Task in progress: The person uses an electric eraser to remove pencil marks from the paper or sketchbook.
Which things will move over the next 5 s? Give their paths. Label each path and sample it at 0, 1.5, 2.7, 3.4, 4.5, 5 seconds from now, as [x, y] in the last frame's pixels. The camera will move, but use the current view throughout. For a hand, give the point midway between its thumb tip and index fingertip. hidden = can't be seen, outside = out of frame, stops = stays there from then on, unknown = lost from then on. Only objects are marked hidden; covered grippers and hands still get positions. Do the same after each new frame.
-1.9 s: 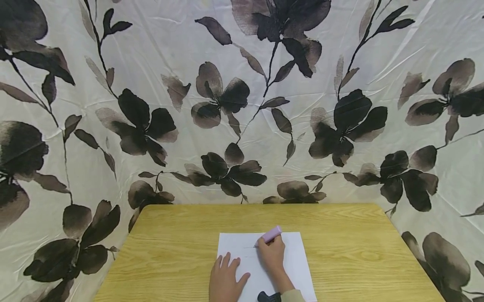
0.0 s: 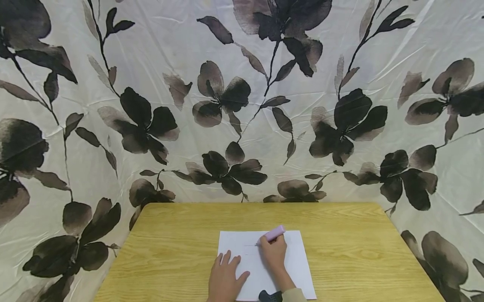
light purple electric eraser: [272, 234] [280, 225] [269, 235] stops
right hand: [259, 235] [267, 222] [258, 234] stops

